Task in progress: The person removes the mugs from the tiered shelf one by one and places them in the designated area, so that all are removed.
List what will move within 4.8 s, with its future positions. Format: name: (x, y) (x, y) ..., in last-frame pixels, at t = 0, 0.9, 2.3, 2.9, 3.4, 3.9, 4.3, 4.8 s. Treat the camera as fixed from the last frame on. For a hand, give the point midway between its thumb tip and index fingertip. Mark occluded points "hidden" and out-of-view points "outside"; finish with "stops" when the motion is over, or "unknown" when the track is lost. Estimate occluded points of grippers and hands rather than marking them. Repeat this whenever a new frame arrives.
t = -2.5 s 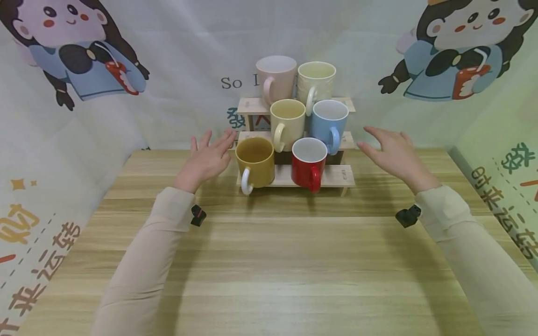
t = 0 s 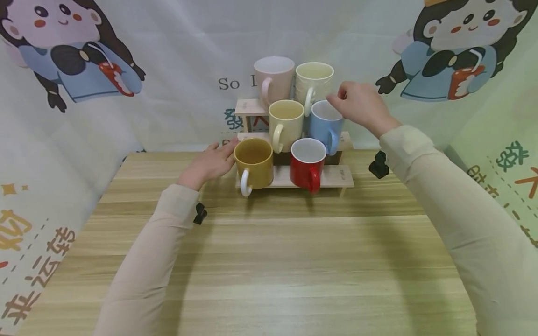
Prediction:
pale green textured mug: (314, 82) (314, 82) (313, 80) (312, 79) (315, 67) (342, 58) (365, 62) (378, 71)
right hand: (323, 106) (308, 98) (298, 101) (302, 96) (312, 86) (337, 78) (356, 84) (370, 93)

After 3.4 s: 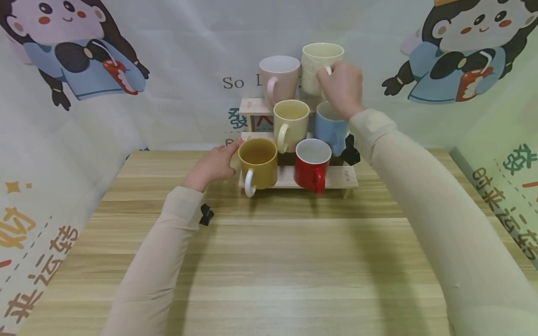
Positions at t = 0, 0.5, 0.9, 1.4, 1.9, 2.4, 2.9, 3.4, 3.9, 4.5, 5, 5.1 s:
pale green textured mug: (321, 67) (349, 58) (374, 61) (388, 70) (391, 85) (387, 106) (381, 123) (377, 134) (375, 140) stops
right hand: (317, 86) (343, 79) (362, 85) (376, 94) (377, 107) (372, 124) (365, 138) (360, 147) (357, 152) (352, 157) (347, 158) (346, 158)

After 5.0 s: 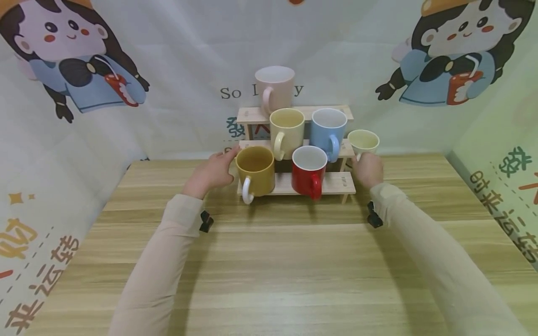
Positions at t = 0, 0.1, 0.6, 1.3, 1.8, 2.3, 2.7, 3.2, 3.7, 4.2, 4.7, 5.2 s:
right hand: (344, 163) (343, 163) (349, 158) (356, 141) (350, 129) (337, 115) (321, 107) (303, 97) (283, 94) (262, 100) stops

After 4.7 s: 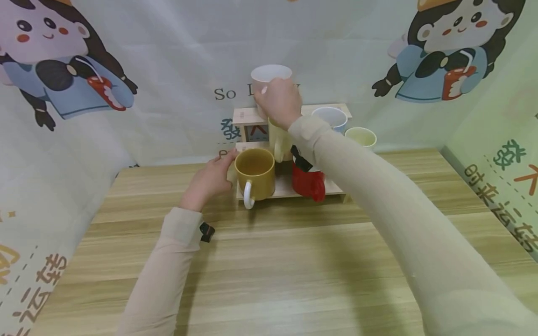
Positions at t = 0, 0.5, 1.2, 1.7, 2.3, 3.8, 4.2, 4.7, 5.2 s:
pink mug: (270, 85) (267, 85) (263, 78) (273, 67) (300, 59) (371, 74) (385, 87) (396, 99) (402, 116)
right hand: (256, 104) (255, 102) (259, 92) (270, 79) (295, 71) (364, 84) (374, 94) (386, 108) (391, 123)

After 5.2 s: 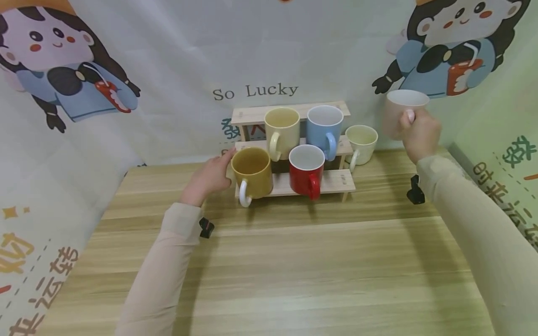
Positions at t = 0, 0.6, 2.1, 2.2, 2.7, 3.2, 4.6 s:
pink mug: (403, 113) (398, 131) (391, 142) (392, 142) (398, 142) stops
right hand: (392, 120) (389, 137) (381, 154) (381, 152) (388, 146) (383, 147) (345, 148)

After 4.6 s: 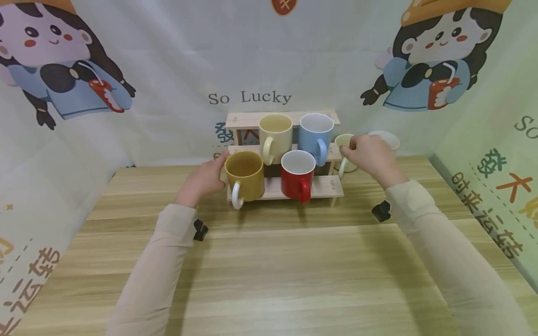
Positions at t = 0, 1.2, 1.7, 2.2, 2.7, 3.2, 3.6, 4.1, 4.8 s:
light blue mug: (315, 136) (316, 136) (321, 136) (337, 138) (363, 144) (371, 155) (368, 165) (365, 171) (364, 171)
right hand: (335, 154) (312, 154) (320, 148) (336, 150) (359, 157) (365, 167) (361, 174) (359, 179) (354, 184)

